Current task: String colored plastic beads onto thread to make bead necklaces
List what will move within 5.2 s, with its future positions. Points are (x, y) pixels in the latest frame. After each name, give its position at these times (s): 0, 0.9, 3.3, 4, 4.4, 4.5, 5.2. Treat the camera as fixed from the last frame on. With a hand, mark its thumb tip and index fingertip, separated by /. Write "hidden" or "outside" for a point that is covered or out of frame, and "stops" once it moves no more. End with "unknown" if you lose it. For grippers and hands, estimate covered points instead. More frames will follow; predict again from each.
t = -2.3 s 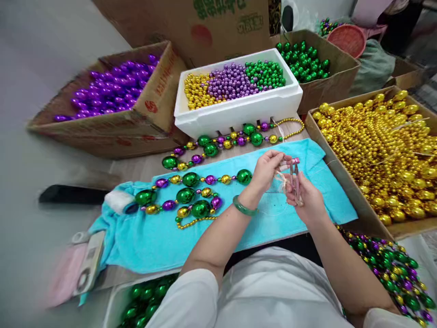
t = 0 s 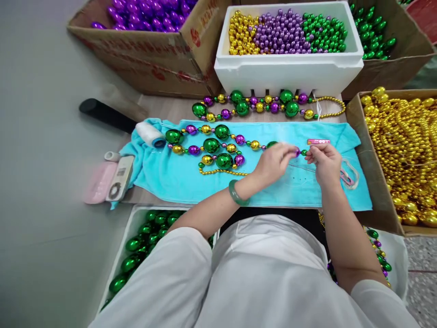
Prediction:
green, purple and gold bead necklace: (218, 147) (227, 146) (236, 128) (232, 127) (235, 126) (236, 127) (230, 126)
left hand: (294, 155)/(300, 155) outside (205, 109)/(204, 111) (239, 142)/(241, 146) (232, 152)/(238, 153) (231, 153)/(239, 152) (228, 149)/(235, 144)
right hand: (311, 147)/(312, 149) (366, 31)/(363, 43) (254, 132)/(266, 138) (240, 141)/(242, 142) (239, 146)/(243, 150) (239, 150)/(243, 155) (232, 149)/(234, 157)

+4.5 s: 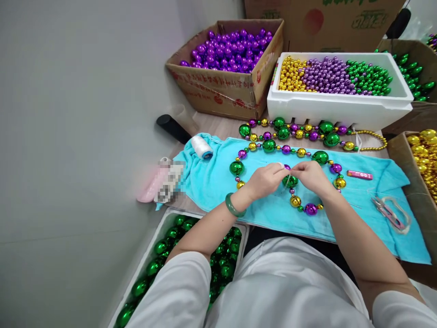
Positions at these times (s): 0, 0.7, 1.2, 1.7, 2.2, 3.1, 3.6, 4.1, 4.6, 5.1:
left hand: (284, 174)/(289, 175) (282, 170)/(288, 167) (283, 169)/(285, 172) (285, 174)/(284, 177) (280, 164)/(279, 169) (288, 181)/(292, 184) (291, 178)/(295, 179) (291, 183)/(293, 184) (284, 164)/(283, 170) (284, 167)/(282, 171)
right hand: (289, 172)/(291, 177) (290, 172)/(289, 179) (286, 172)/(286, 178) (288, 172)/(286, 178) (283, 180)/(281, 179) (287, 162)/(282, 169) (295, 180)/(294, 181) (323, 164)/(327, 169) (315, 158)/(321, 166) (317, 153)/(322, 166)

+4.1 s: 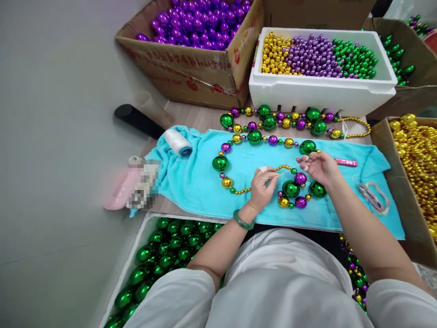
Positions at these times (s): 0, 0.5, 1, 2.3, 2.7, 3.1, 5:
left hand: (278, 178)/(280, 179) (270, 158)/(269, 165) (270, 161)/(269, 165) (283, 169)/(281, 172) (289, 175)/(289, 178) (287, 174)/(288, 177) unknown
right hand: (310, 155)/(314, 160) (302, 150)/(308, 157) (303, 145)/(309, 157) (288, 152)/(295, 152) (292, 171)/(291, 171) (295, 170)/(294, 173) (294, 184)/(293, 184)

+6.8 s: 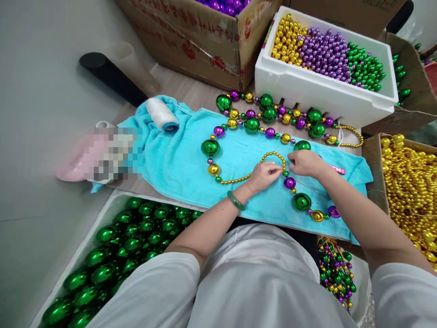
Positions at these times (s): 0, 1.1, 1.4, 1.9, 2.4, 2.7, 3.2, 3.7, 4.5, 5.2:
left hand: (281, 171)/(283, 174) (278, 173)/(279, 176) (279, 173)/(278, 175) (276, 172)/(275, 175) (270, 174)/(275, 175) (274, 167)/(276, 170) (279, 159)/(280, 160) (284, 158)/(285, 159) (287, 157)/(287, 159) (287, 157)/(289, 160)
right hand: (293, 168)/(295, 165) (285, 169)/(300, 171) (287, 168)/(300, 169) (286, 170)/(293, 171) (289, 169)/(291, 169) (290, 169)/(292, 168) (292, 165)/(291, 164) (292, 156)/(287, 157) (290, 149)/(286, 149) (286, 145)/(281, 140)

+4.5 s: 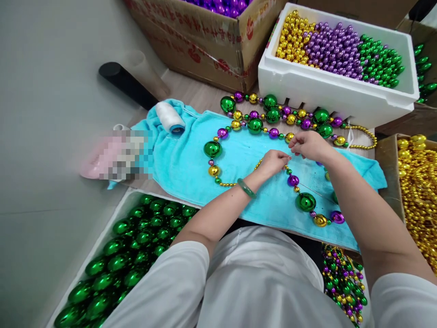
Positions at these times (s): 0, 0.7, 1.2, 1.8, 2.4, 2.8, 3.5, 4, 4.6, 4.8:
left hand: (290, 159)/(291, 161) (290, 160)/(292, 163) (290, 159)/(292, 162) (290, 161)/(297, 153) (284, 159)/(286, 159) (282, 159)/(282, 161) (280, 155)/(281, 157) (284, 160)/(283, 164) (286, 163)/(285, 167) (285, 164)/(285, 168)
right hand: (293, 151)/(288, 150) (289, 147)/(284, 142) (293, 158)/(291, 159) (293, 162)/(290, 162) (299, 164)/(302, 164) (303, 158)/(307, 158) (299, 155)/(304, 158) (298, 159)/(305, 160) (306, 152)/(316, 158) (305, 156)/(314, 159)

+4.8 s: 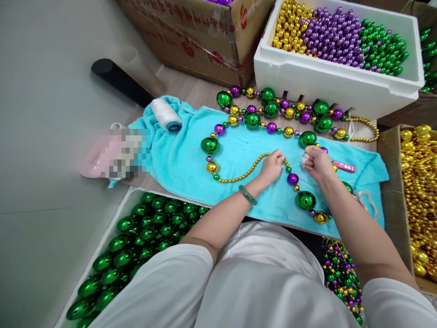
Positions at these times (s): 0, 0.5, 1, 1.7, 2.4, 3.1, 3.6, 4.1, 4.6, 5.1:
left hand: (284, 158)/(283, 163) (283, 161)/(283, 165) (290, 161)/(293, 162) (295, 155)/(297, 158) (289, 159)/(302, 153) (282, 155)/(280, 155) (280, 151)/(278, 153) (282, 151)/(278, 154) (283, 153)/(280, 156) (282, 159)/(282, 161)
right hand: (303, 150)/(312, 153) (303, 154)/(311, 155) (301, 153)/(304, 154) (296, 152)/(295, 153) (292, 160)/(291, 160) (309, 157)/(314, 159) (310, 147)/(315, 157) (308, 149)/(315, 157) (310, 146)/(316, 153) (303, 153)/(310, 155)

